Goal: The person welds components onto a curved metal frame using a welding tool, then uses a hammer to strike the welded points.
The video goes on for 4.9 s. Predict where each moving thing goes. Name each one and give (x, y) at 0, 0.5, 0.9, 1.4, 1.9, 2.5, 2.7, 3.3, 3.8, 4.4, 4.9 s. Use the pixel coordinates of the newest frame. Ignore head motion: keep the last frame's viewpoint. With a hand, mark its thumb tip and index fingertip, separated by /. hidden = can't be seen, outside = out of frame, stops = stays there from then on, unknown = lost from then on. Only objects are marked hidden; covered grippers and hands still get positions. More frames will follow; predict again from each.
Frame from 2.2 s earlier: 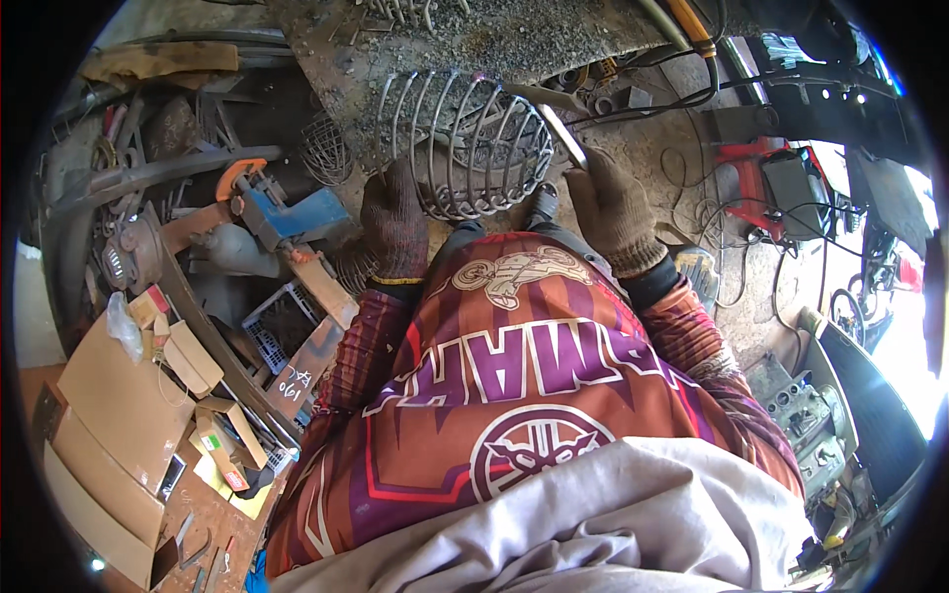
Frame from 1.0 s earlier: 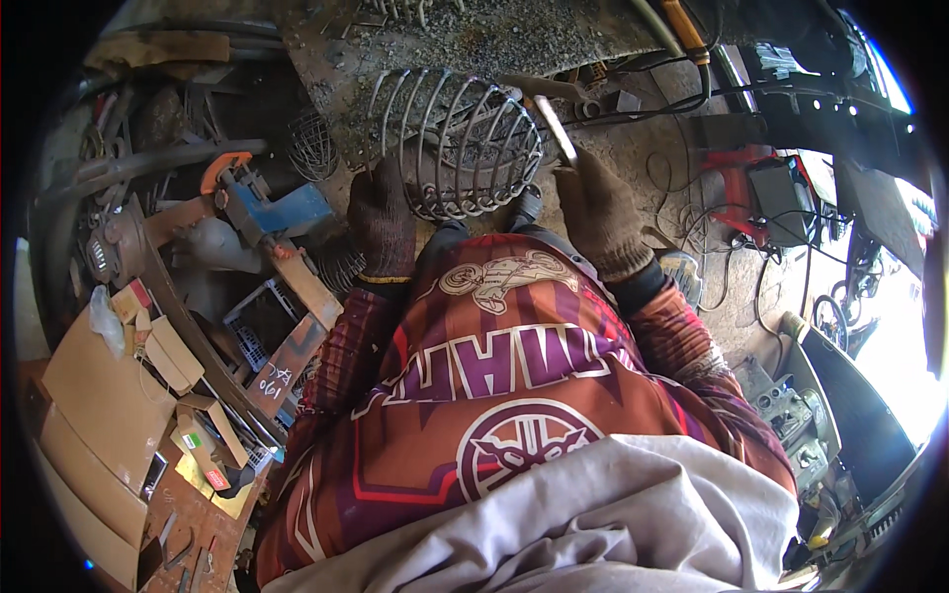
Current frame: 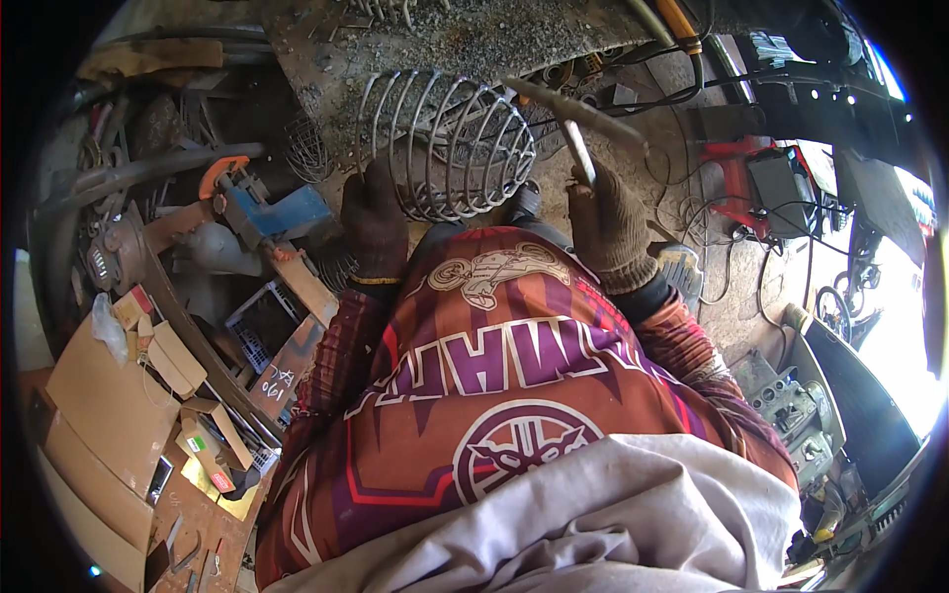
curved metal wire cage frame: (448, 144) (449, 142) (446, 145) (399, 139) (384, 136) (407, 142) stops
metal chipping hammer: (572, 136) (581, 126) (549, 132) (631, 101) (587, 107) (516, 112) (536, 115) (504, 128) (539, 128) stops
left hand: (380, 164)/(380, 187) (378, 167)/(382, 181) (381, 173)/(381, 172) (347, 184)/(314, 178) (330, 179)/(316, 171) (347, 172)/(339, 168) (344, 171)/(345, 168) (339, 170)/(340, 166) (341, 166)/(339, 164) (341, 171)/(343, 168) (344, 173)/(346, 171)
right hand: (573, 187)/(573, 166) (577, 189)/(580, 176) (572, 189)/(573, 181) (611, 157)/(604, 156) (576, 169)/(577, 165) (549, 168)/(548, 143) (553, 169)/(554, 151) (545, 184)/(548, 158) (547, 176)/(551, 159) (554, 171)/(556, 153) (556, 173)/(557, 150)

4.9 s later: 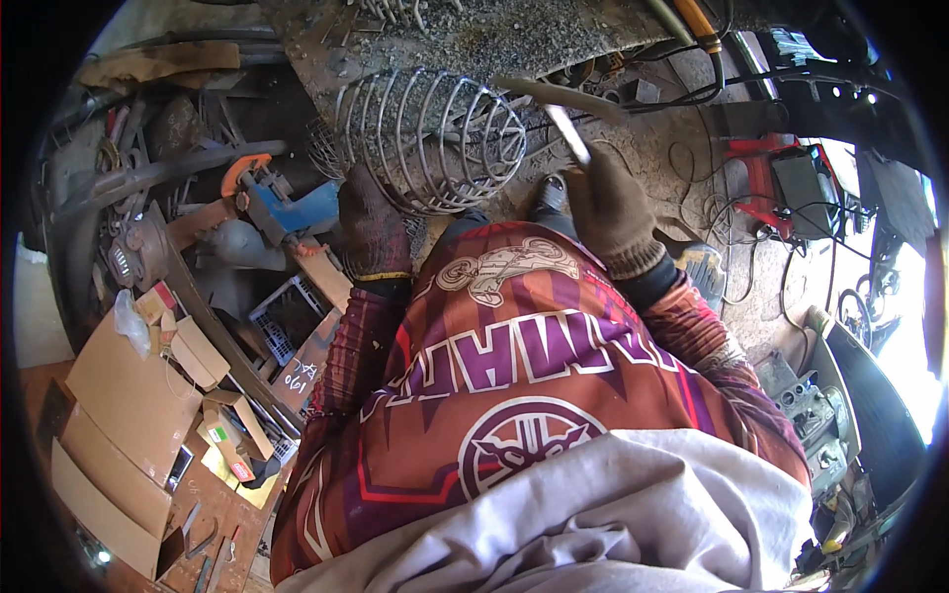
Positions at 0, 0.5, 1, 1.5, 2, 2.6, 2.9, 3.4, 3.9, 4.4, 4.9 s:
metal chipping hammer: (562, 123) (561, 121) (560, 115) (554, 119) (572, 125) (553, 111) (583, 116) (574, 118) (562, 117) (564, 122) (556, 130)
left hand: (363, 174)/(366, 171) (357, 172)/(363, 169) (363, 171)/(362, 166) (367, 172)/(367, 171) (366, 172)/(364, 168) (348, 175)/(357, 166) (383, 174)/(362, 163) (386, 186)/(361, 155) (376, 170)/(363, 161) (384, 171)/(359, 157) (372, 169)/(356, 154)

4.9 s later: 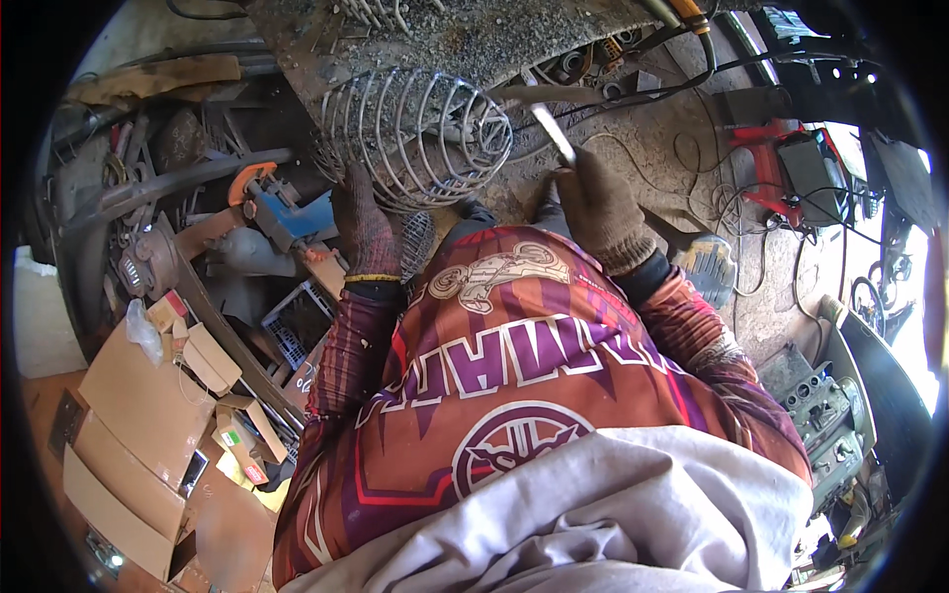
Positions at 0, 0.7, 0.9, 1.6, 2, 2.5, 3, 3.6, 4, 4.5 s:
curved metal wire cage frame: (415, 138) (413, 138) (413, 138) (410, 129) (408, 132) (409, 130) (386, 149) (347, 140) (329, 138) (347, 142)
metal chipping hammer: (547, 122) (533, 115) (581, 108) (580, 108) (536, 108) (536, 105) (609, 61) (584, 51) (578, 41) (575, 34)
left hand: (368, 171)/(353, 157) (364, 174)/(353, 160) (361, 171)/(352, 159) (353, 170)/(365, 152) (365, 171)/(368, 155) (369, 175)/(360, 159) (305, 183)/(327, 143) (252, 193)/(269, 154) (226, 219)/(239, 190) (274, 191)/(269, 175)
right hand: (560, 175)/(565, 156) (556, 166)/(565, 148) (573, 163)/(576, 156) (567, 157)/(575, 142) (558, 160)/(567, 142) (560, 155)/(568, 140) (601, 111)/(596, 112) (580, 102)/(577, 104) (578, 91)/(577, 100) (583, 79)/(573, 98)

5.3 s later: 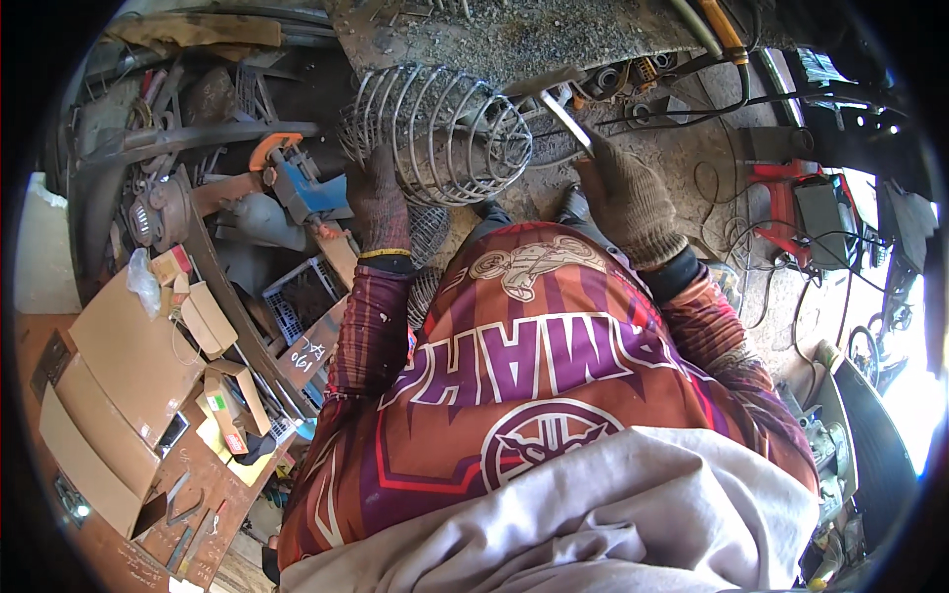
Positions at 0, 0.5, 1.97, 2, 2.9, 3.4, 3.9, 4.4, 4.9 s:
curved metal wire cage frame: (440, 133) (442, 132) (438, 134) (437, 133) (391, 125) (407, 117) (417, 111) (416, 122) (408, 119)
metal chipping hammer: (558, 111) (578, 107) (618, 93) (616, 90) (623, 79) (621, 74) (616, 65) stops
left hand: (382, 145)/(369, 143) (386, 148)/(372, 140) (377, 149)/(365, 144) (374, 150)/(364, 141) (286, 164)/(300, 143) (348, 147)/(322, 131) (314, 143)/(312, 127) (316, 163)/(316, 136) (288, 146)/(290, 128)
right hand: (587, 164)/(594, 134) (584, 167)/(594, 135) (610, 155)/(617, 131) (613, 153)/(620, 130) (625, 134)/(626, 118) (621, 125)/(622, 114) (620, 115)/(617, 108) stops

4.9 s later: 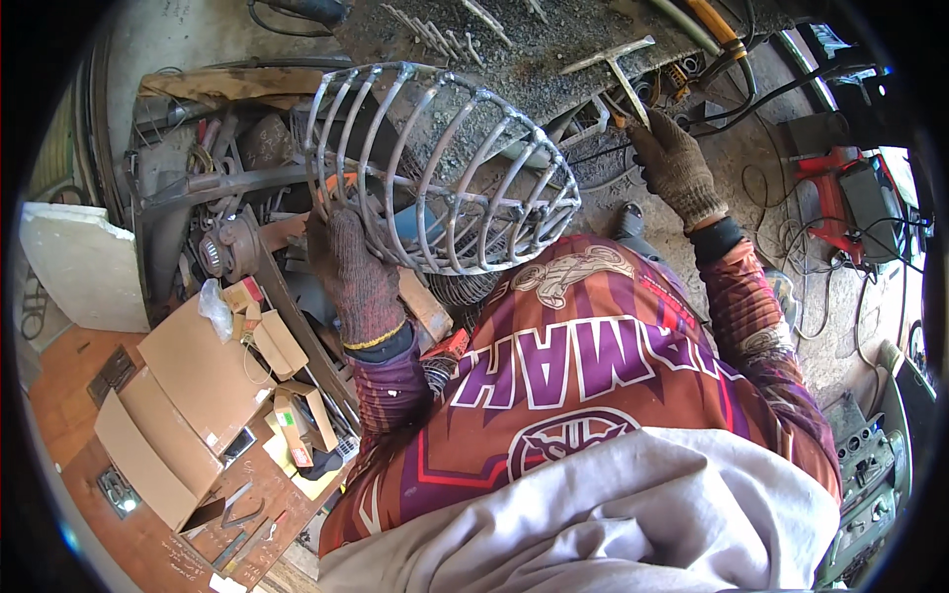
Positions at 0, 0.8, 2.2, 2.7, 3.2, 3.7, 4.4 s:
curved metal wire cage frame: (437, 169) (433, 165) (464, 174) (490, 177) (492, 176) (491, 177) (457, 171)
metal chipping hammer: (623, 80) (635, 61) (611, 83) (567, 105) (557, 117) (548, 119) (604, 60)
left hand: (336, 203)/(338, 184) (305, 247)/(315, 212) (409, 180)/(402, 183) (436, 175)/(430, 184) (437, 175)/(434, 185) (440, 177)/(432, 183) (362, 224)/(369, 206)
right hand: (635, 131)/(637, 131) (645, 114)/(649, 118) (628, 149)/(627, 136) (598, 170)/(599, 133) (595, 178)/(595, 132) (592, 177)/(594, 138) (623, 124)/(625, 101)

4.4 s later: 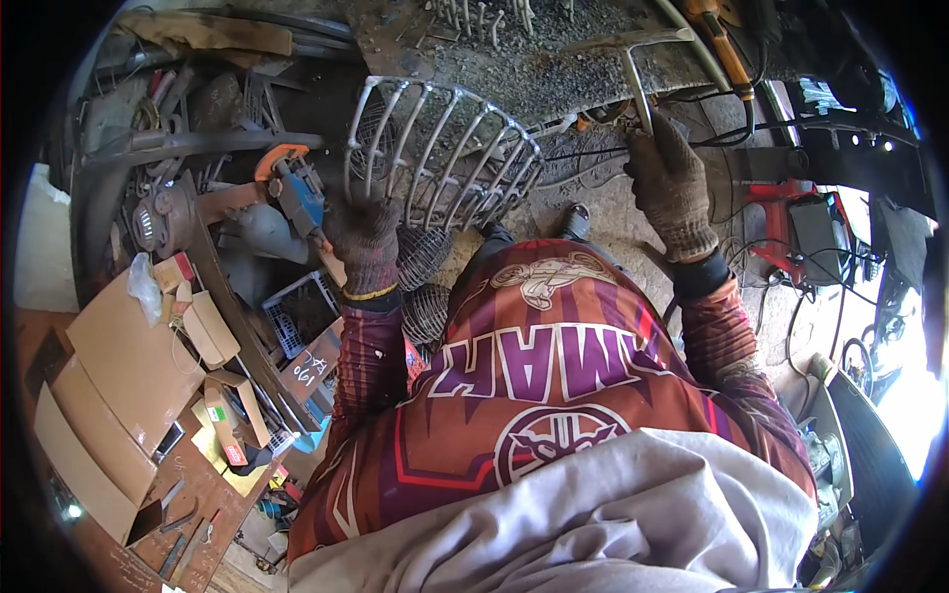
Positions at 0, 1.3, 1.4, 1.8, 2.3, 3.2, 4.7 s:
curved metal wire cage frame: (439, 153) (329, 173) (326, 172) (347, 147) (393, 154) (494, 150) (501, 192)
metal chipping hammer: (633, 74) (397, 13) (392, 12) (415, 33) stops
welding electrode holder with cable: hidden hidden hidden hidden (832, 113) (855, 120) (665, 198)
left hand: (325, 198)/(337, 178) (264, 228)/(260, 213) (263, 231)/(255, 208) (233, 198)/(248, 198) (300, 163)/(299, 137) (417, 175)/(402, 173) (431, 179)/(429, 181)
right hand: (633, 137)/(634, 115) (427, 39)/(433, 20) (424, 45)/(437, 27) (453, 63)/(471, 34) (812, 92)/(826, 110) (824, 95)/(834, 105) (637, 234)/(655, 192)

